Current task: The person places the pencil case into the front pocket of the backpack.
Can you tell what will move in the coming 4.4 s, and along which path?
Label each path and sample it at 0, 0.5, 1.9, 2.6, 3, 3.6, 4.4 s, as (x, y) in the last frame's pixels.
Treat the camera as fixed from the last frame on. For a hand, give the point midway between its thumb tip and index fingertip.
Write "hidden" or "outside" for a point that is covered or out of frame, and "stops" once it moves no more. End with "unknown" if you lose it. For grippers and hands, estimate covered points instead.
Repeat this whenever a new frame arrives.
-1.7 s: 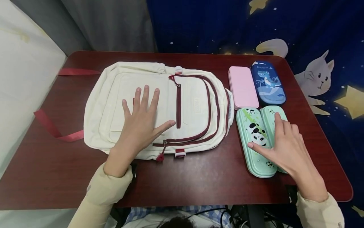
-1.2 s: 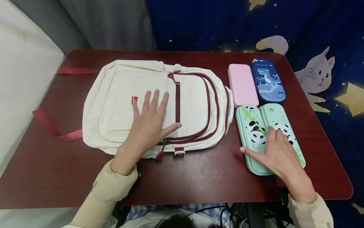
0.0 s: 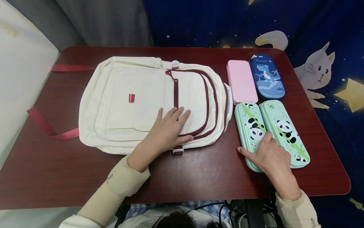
green panda pencil case: (253, 135) (253, 135) (253, 135) (253, 135) (252, 134) (252, 134) (211, 115)
left hand: (187, 124) (185, 128) (180, 120) (139, 120) (134, 122) (124, 127) (122, 128)
right hand: (252, 147) (252, 146) (252, 145) (251, 146) (255, 151) (256, 151) (225, 129)

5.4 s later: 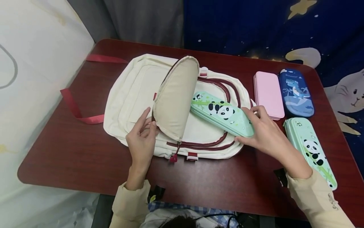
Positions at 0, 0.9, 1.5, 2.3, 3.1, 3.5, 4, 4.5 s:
cream backpack with red trim: (178, 107) (174, 106) (174, 107) (174, 107) (160, 99) (164, 99) (174, 100) (174, 100)
green panda pencil case: (221, 114) (218, 111) (219, 110) (217, 109) (186, 87) (187, 93) (199, 96) (197, 88)
right hand: (236, 124) (233, 119) (235, 115) (233, 114) (198, 87) (199, 97) (220, 101) (221, 106)

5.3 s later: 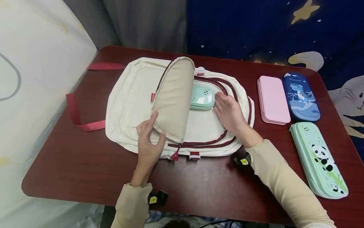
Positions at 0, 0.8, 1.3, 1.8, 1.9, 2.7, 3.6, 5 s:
pink pencil case: (274, 99) (274, 99) (274, 99) (274, 99) (274, 99) (274, 99) (274, 99) (287, 98)
right hand: (217, 95) (207, 87) (212, 90) (212, 108) (206, 108) (197, 110) (269, 105) (306, 110)

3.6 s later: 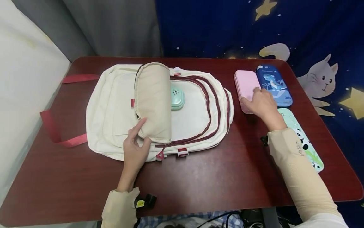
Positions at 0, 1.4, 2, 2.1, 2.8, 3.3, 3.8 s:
pink pencil case: (249, 91) (258, 88) (207, 131) (207, 129) (196, 121) (182, 122) (185, 122)
right hand: (246, 97) (277, 97) (225, 133) (224, 130) (212, 123) (193, 124) (204, 121)

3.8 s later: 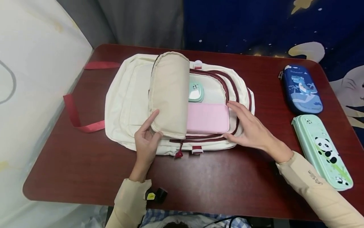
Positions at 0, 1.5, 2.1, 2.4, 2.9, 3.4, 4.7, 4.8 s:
cream backpack with red trim: (179, 105) (178, 105) (176, 105) (175, 107) (175, 107) (182, 108) (190, 111) (189, 111)
green panda pencil case: (322, 151) (322, 151) (322, 151) (322, 151) (322, 151) (321, 151) (270, 117) (256, 113)
pink pencil case: (205, 118) (193, 118) (191, 118) (221, 132) stops
left hand: (154, 123) (157, 123) (156, 123) (155, 123) (157, 124) (162, 124) (169, 126) (169, 126)
right hand: (223, 120) (205, 125) (194, 124) (203, 117) (328, 145) (326, 164) (277, 127) (265, 122)

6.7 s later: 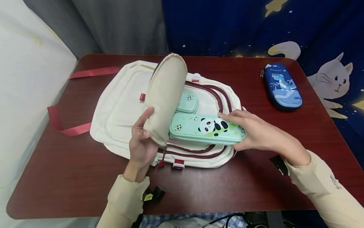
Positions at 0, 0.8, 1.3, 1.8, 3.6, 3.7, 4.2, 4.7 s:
cream backpack with red trim: (166, 115) (163, 115) (162, 116) hidden (156, 115) stops
green panda pencil case: (208, 129) (206, 127) (200, 127) (185, 129) (176, 120) stops
blue dinosaur pencil case: (283, 86) (283, 86) (283, 86) (283, 86) (283, 86) (283, 86) (282, 85) (283, 76)
left hand: (150, 121) (145, 116) (142, 111) unknown
right hand: (222, 130) (221, 129) (211, 130) (182, 126) unknown

